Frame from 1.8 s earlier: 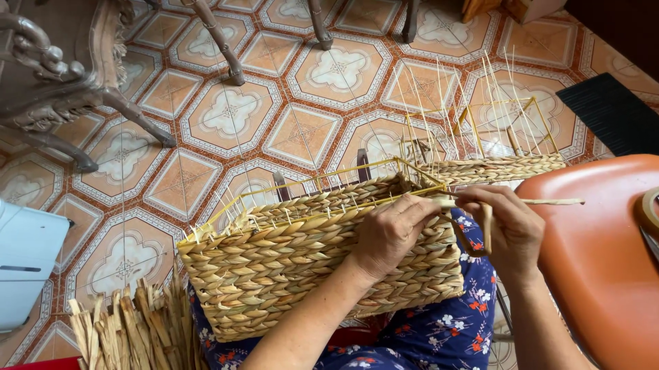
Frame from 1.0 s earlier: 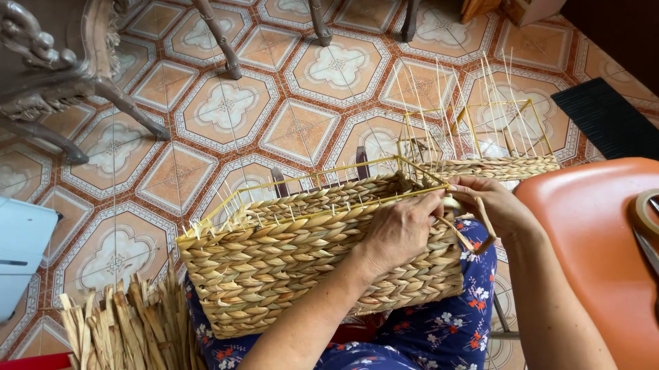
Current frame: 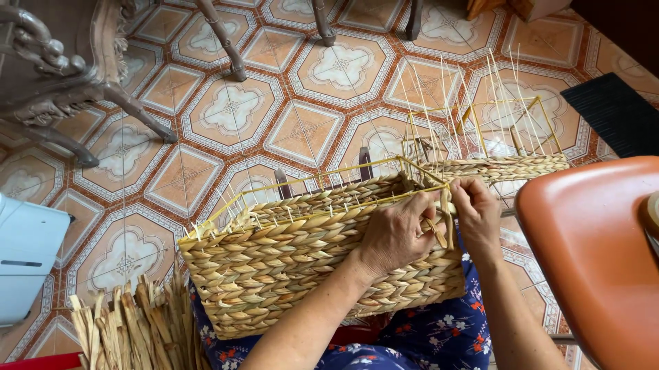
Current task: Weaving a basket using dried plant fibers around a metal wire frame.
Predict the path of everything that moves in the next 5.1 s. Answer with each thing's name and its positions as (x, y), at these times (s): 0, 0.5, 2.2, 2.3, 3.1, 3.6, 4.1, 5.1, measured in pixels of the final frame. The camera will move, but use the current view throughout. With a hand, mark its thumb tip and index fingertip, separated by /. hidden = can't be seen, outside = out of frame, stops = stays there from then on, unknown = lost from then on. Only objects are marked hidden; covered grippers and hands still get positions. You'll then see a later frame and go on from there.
woven basket on yellow wire frame: (319, 250) (323, 250) (338, 262) (337, 259) (322, 257) (322, 258) (318, 257) (305, 258)
metal scissors: (654, 247) hidden hidden hidden hidden (396, 223) (391, 220) (306, 229)
thick dried fiber strand: (451, 211) (472, 216) (361, 257) (361, 257) (361, 257) (361, 257) (361, 257) hidden
thin dried fiber strand: (446, 226) (471, 183) hidden hidden hidden hidden hidden hidden
left hand: (444, 226)/(439, 192) (446, 221)/(432, 206) (209, 290)/(201, 267) (210, 289)/(201, 265) (224, 282)/(208, 271) (342, 282)/(348, 270) (338, 284)/(344, 273) (275, 263)/(275, 248)
right hand: (455, 187)/(449, 190) (506, 172)/(503, 177) unknown

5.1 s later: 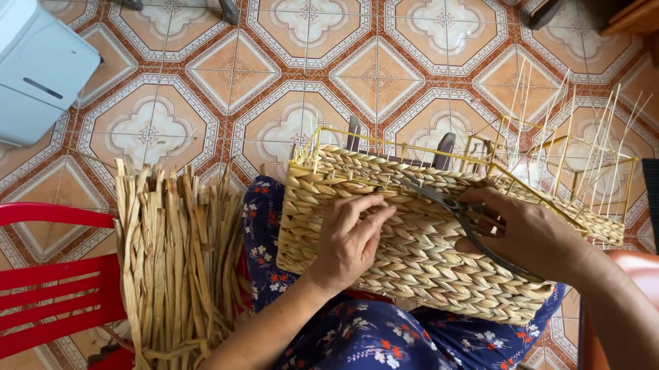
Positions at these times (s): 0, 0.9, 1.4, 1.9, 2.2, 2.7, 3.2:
woven basket on yellow wire frame: (422, 231) (415, 233) (411, 235) (413, 236) (423, 240) (412, 240) (413, 241)
metal scissors: (456, 208) (432, 201) (421, 198) (406, 190) (414, 176) (368, 176) (366, 175)
left hand: (379, 221)/(392, 207) (361, 211)/(368, 192) (360, 212)/(364, 191) (359, 212)/(360, 189) (322, 202)/(320, 185) (308, 201)/(299, 176) (307, 201)/(300, 175)
right hand: (454, 245)/(465, 197) (429, 243)/(440, 191) (423, 237)/(429, 191) (408, 229)/(414, 182) (412, 217)/(416, 174) (368, 208)/(368, 165) (367, 206)/(365, 162)

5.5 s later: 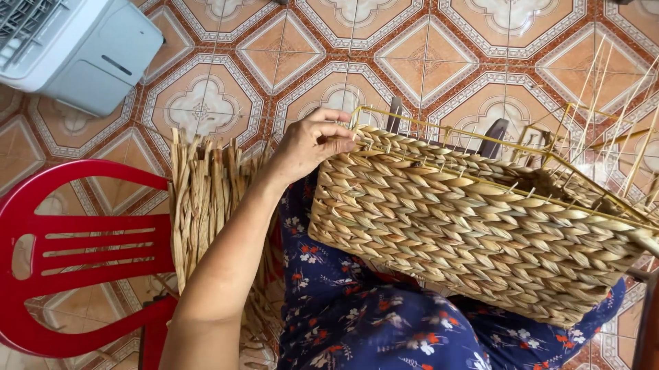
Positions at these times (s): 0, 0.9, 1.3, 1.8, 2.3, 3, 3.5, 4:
woven basket on yellow wire frame: (468, 221) (471, 226) (472, 228) (480, 224) (456, 210) (459, 212) (462, 207) (465, 207)
thick dried fiber strand: (647, 242) (647, 242) (647, 242) (647, 242) (647, 242) (647, 242) (647, 242) outside
left hand: (353, 147)/(353, 143) (362, 160)/(347, 161) (382, 145)/(380, 128) (438, 167)/(435, 166) (489, 185)/(492, 172) (498, 198)/(480, 190) (556, 200)/(555, 181) (555, 193)/(559, 190)
right hand: (567, 273)/(598, 244) (380, 212)/(402, 165) (411, 223)/(421, 185) (416, 220)/(437, 177) (524, 243)/(557, 213) (540, 253)/(570, 219) (573, 245)/(598, 220) (647, 238)/outside

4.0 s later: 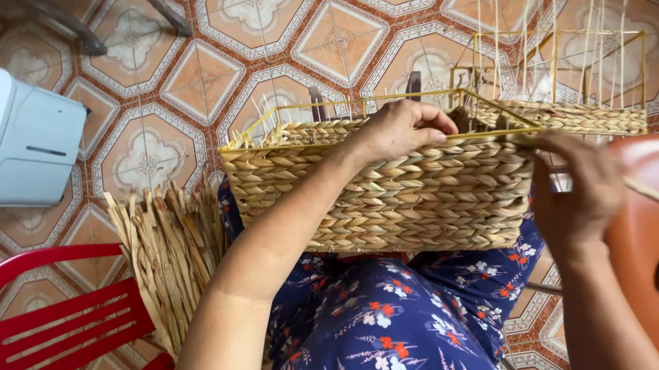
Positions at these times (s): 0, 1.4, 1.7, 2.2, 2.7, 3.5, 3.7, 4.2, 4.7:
woven basket on yellow wire frame: (379, 180) (377, 185) (369, 180) (372, 169) (358, 163) (383, 199) (372, 214) (318, 262) (336, 265)
thick dried fiber strand: (633, 185) hidden (545, 168) outside (569, 168) (347, 209) (347, 209) (407, 258) (248, 201)
thin dried fiber strand: hidden hidden hidden hidden hidden hidden (351, 272) (351, 272) (300, 232)
left hand: (447, 138)/(454, 133) (211, 171)/(200, 154) (389, 149)/(394, 131) (495, 119)/(516, 97) (505, 79)/(512, 57) (258, 196)/(259, 169) (235, 228)/(233, 217) (262, 249)/(247, 238) (244, 239)/(234, 228)
right hand: (533, 152)/(543, 143) (570, 202)/(564, 197) (571, 195)/(577, 186) (560, 134)/(561, 121) (533, 119)/(535, 108) (520, 176)/(486, 152) (502, 234)/(496, 220) (529, 232)/(544, 201) (304, 233)/(302, 218)

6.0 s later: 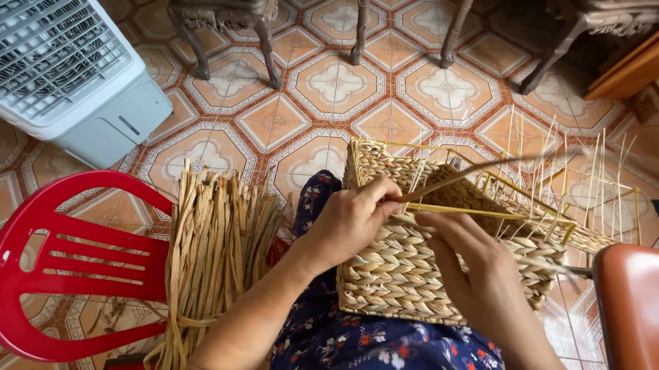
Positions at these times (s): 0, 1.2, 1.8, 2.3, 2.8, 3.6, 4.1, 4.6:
thick dried fiber strand: (484, 166) (433, 240) (464, 230) (473, 134) (461, 221) (466, 240) (438, 241) (488, 250)
thin dried fiber strand: (535, 264) (453, 221) (469, 269) (418, 231) (453, 275) (451, 234) (443, 233) (443, 233)
left hand: (400, 204)/(393, 201) (407, 207)/(404, 191) (406, 215)/(402, 208) (403, 209)/(402, 204) (421, 216)/(422, 211) (423, 230)/(420, 216) (413, 255)/(416, 248) (417, 253)/(416, 243)
right hand: (438, 234)/(427, 211) (438, 256)/(450, 240) (467, 241)/(462, 226) (420, 221)/(424, 208) (458, 232)/(474, 218) (512, 239)/(501, 223) (444, 241)/(453, 233) (434, 202)/(422, 196)

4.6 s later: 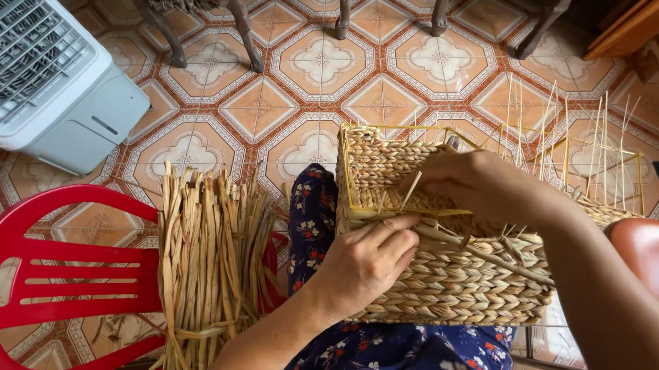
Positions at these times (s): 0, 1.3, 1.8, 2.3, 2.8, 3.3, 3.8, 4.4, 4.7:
thick dried fiber strand: (489, 257) (507, 264) (444, 242) (488, 279) (483, 283) (451, 266) (465, 272) (482, 279) hidden
thin dried fiber strand: (438, 226) (456, 227) (443, 228) (448, 238) (463, 219) (435, 231) (397, 199) (378, 192) (359, 196)
left hand: (411, 250)/(409, 240) (426, 217)/(431, 212) (417, 224)/(417, 208) (430, 244)/(410, 224) (405, 228)/(399, 221) (402, 224)/(404, 223) (390, 172)/(412, 189) (356, 171)/(356, 180) (345, 158)/(352, 160)
right hand: (426, 194)/(413, 188) (466, 228)/(443, 216) (462, 237)/(460, 219) (478, 245)/(468, 229) (472, 234)/(463, 225) (448, 247)/(457, 238) (418, 229)/(431, 220) (439, 227)/(419, 207) (429, 261)/(432, 236)

